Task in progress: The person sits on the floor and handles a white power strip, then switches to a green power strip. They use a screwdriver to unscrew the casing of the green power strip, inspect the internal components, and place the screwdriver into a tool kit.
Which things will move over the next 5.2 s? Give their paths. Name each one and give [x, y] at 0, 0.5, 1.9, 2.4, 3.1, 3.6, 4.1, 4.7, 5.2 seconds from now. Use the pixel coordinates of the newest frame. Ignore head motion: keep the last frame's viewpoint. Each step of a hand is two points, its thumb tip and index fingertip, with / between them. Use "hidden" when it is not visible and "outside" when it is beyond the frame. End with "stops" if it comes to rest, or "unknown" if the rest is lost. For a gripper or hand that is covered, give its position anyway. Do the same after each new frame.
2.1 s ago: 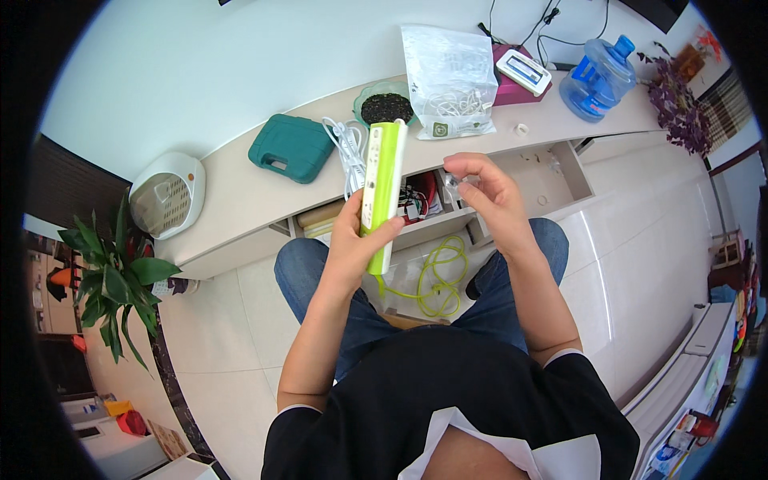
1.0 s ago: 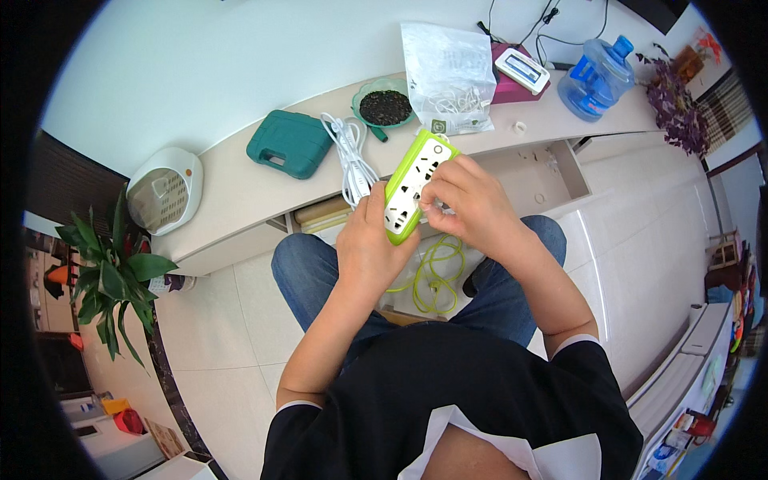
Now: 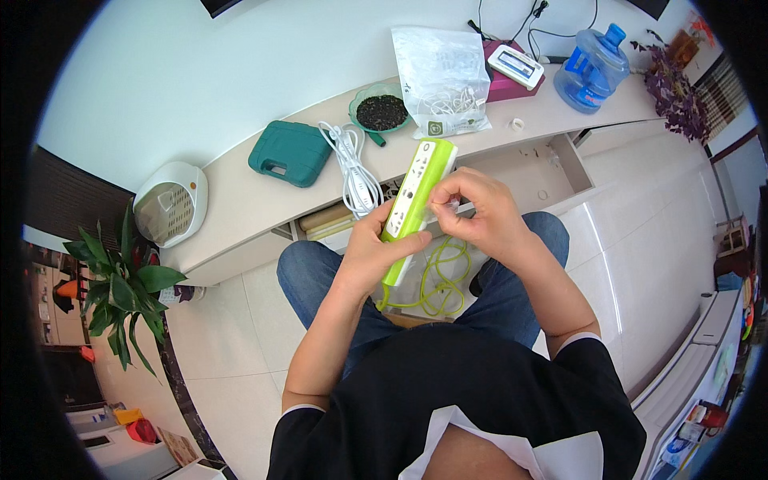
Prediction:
green and white power strip: [416, 204] [348, 195] [348, 206] [331, 204] [358, 206] [383, 191] [358, 163] [300, 153] [292, 159]
clear piece of tape: [454, 209] [468, 231] hidden [392, 227] [402, 229] [422, 206] [520, 173] [518, 177] hidden
left hand: [427, 237]/[416, 205] [314, 205]/[377, 183] [325, 214]/[375, 197] [311, 213]/[353, 193] [343, 214]/[374, 198] [377, 202]/[400, 190] [355, 168]/[373, 165] [283, 159]/[318, 147] [278, 162]/[309, 151]
right hand: [438, 212]/[441, 201] [472, 208]/[474, 203] [398, 210]/[398, 206] [386, 244]/[381, 207] [406, 228]/[405, 214] [427, 203]/[429, 195] [521, 170]/[525, 174] [517, 179]/[524, 177] [509, 179]/[519, 179]

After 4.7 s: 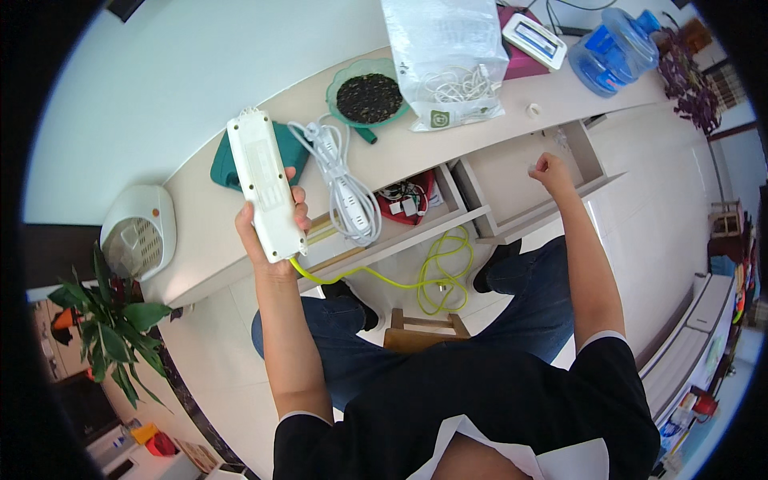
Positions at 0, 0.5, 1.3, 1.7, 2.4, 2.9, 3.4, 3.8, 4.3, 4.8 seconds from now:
green and white power strip: [266, 186] [259, 192] [287, 185] [282, 203] [290, 217] [294, 211] [323, 214] [374, 265] [413, 307] [411, 312]
green-handled screwdriver: [364, 132] [364, 132] [364, 132] [364, 132] [364, 132] [363, 119] [358, 270] [408, 385] [489, 421] [549, 406]
green bowl of dark seeds: [367, 96] [367, 96] [367, 96] [367, 96] [370, 92] [371, 70] stops
small wooden stool: [425, 334] [425, 334] [419, 331] [424, 354] [417, 354] [417, 354] [417, 354] hidden hidden hidden
left hand: [244, 203]/[291, 168] [239, 203]/[279, 173] [273, 190]/[305, 173] [276, 215]/[302, 200] [286, 226]/[308, 207] [285, 217]/[311, 206] [339, 224]/[336, 203] [347, 278]/[393, 254] [372, 317]/[443, 295] [363, 322]/[453, 294]
right hand: [530, 171]/[538, 170] [521, 171]/[532, 172] [422, 356]/[418, 341] [424, 362]/[423, 354] [394, 108]/[384, 118] [376, 121]/[379, 112] [379, 243]/[384, 239] [410, 332]/[408, 315] [471, 353]/[452, 339] [530, 353]/[536, 329]

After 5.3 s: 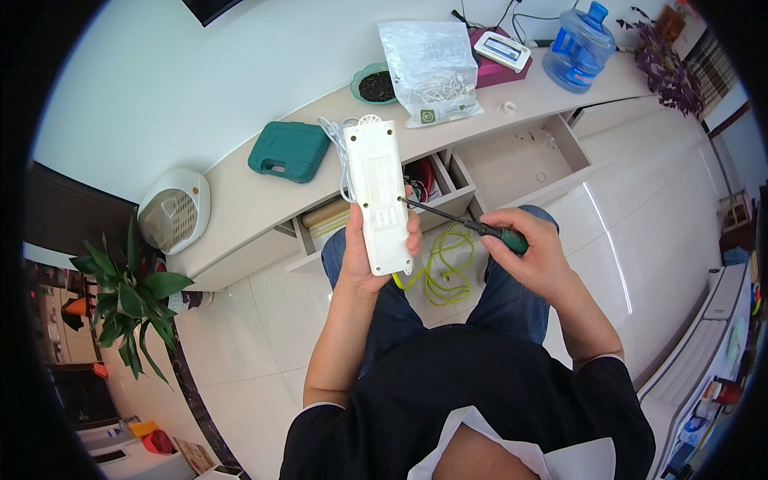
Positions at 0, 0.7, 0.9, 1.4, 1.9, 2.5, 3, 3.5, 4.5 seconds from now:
green and white power strip: [379, 197] [378, 196] [375, 197] [377, 195] [373, 204] [360, 204] [342, 206] [343, 208] [348, 208]
green-handled screwdriver: [484, 229] [471, 218] [479, 223] [484, 224] [465, 223] [463, 223] [465, 227] [460, 229] [451, 225]
left hand: [346, 201]/[409, 187] [364, 203]/[402, 209] [366, 208]/[396, 210] [370, 203]/[394, 211] [368, 211]/[388, 220] [343, 209]/[383, 202] [314, 206]/[368, 193] [313, 211]/[372, 197] [327, 214]/[372, 200]
right hand: [489, 242]/[490, 221] [480, 236]/[475, 217] [473, 234]/[472, 211] [467, 228]/[468, 214] [458, 237]/[457, 218] [461, 241]/[455, 215] [470, 249]/[463, 222] [466, 251]/[459, 225] [458, 251]/[445, 229]

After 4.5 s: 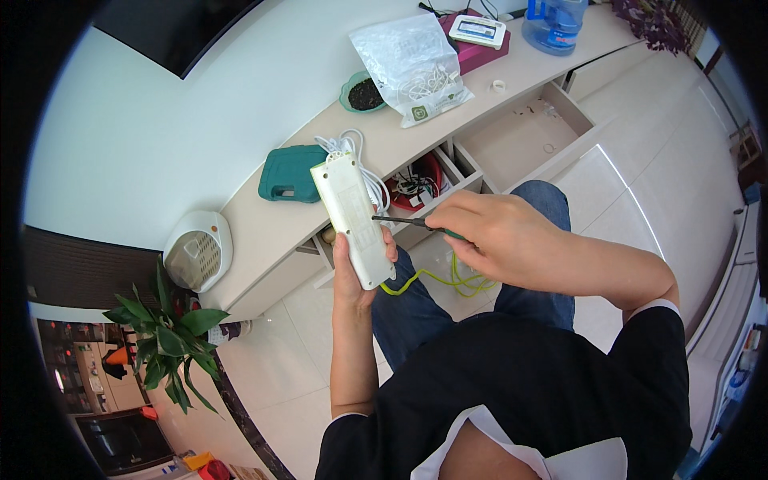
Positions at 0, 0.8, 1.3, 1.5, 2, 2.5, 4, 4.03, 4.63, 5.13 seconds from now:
green and white power strip: [353, 221] [364, 225] [357, 226] [360, 232] [372, 256] [372, 261] [366, 257] stops
green-handled screwdriver: [430, 224] [445, 221] [440, 230] [428, 223] [417, 247] [432, 248] [430, 251] [428, 251] [422, 252] [425, 258]
left hand: [333, 230]/[375, 208] [359, 236]/[390, 236] [348, 235]/[382, 229] [345, 234]/[382, 229] [349, 243]/[391, 257] [353, 250]/[390, 262] [345, 252]/[385, 252] [344, 252]/[385, 252] [336, 256]/[380, 251] [333, 253]/[383, 249]
right hand: [459, 243]/[442, 225] [455, 219]/[449, 214] [445, 235]/[434, 215] [460, 234]/[442, 216] [444, 253]/[438, 246] [428, 244]/[431, 247] [427, 243]/[429, 254] [427, 247]/[427, 246] [426, 260]/[424, 244] [436, 267]/[439, 256]

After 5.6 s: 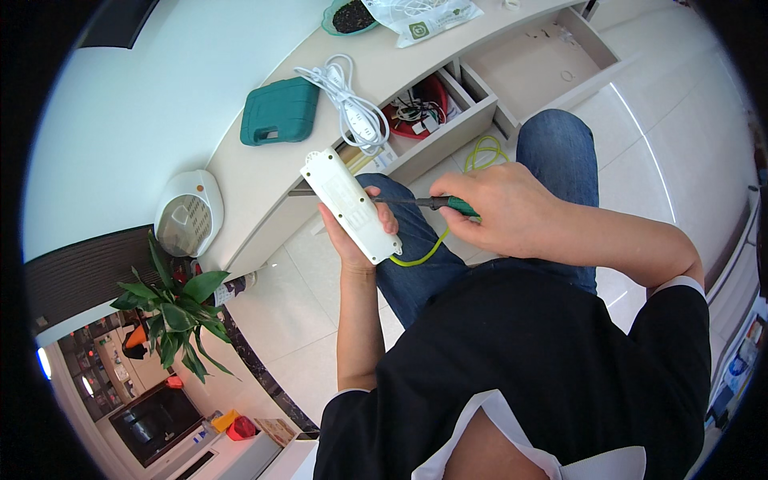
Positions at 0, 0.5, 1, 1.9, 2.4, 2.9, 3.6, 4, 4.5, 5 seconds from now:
green and white power strip: [350, 206] [355, 204] [365, 201] [381, 200] [380, 203] [379, 202] [373, 204] [372, 208] [366, 212] [355, 213]
green-handled screwdriver: [438, 203] [407, 211] [395, 212] [445, 200] [449, 204] [428, 205] [417, 212] [442, 215] [442, 226] [413, 228]
left hand: [315, 204]/[377, 190] [318, 201]/[383, 189] [332, 196]/[385, 185] [364, 196]/[401, 196] [362, 198]/[401, 197] [359, 193]/[400, 193] [351, 201]/[394, 195] [349, 209]/[391, 198] [341, 214]/[389, 200] [319, 219]/[378, 199]
right hand: [451, 214]/[450, 198] [422, 222]/[411, 204] [424, 224]/[405, 211] [447, 207]/[446, 194] [437, 200]/[444, 209] [455, 218]/[430, 203] [448, 223]/[433, 203] [448, 217]/[439, 212] [436, 228]/[430, 228] [444, 246]/[422, 221]

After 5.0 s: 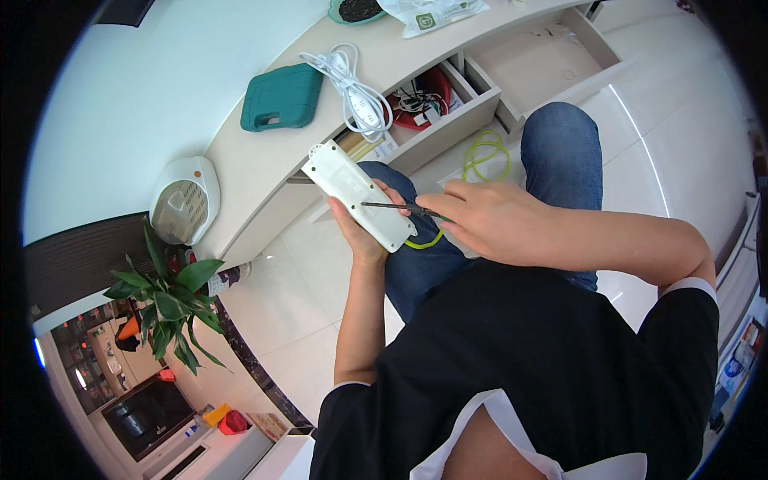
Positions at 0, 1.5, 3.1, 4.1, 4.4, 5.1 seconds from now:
green-handled screwdriver: [419, 210] [455, 235] [472, 216] [473, 212] [472, 215] [425, 191]
right hand: [450, 228]/[428, 203] [475, 247]/[468, 230] [482, 228]/[467, 211] [485, 218]/[469, 205] [483, 223]/[467, 208] [432, 202]/[419, 190]

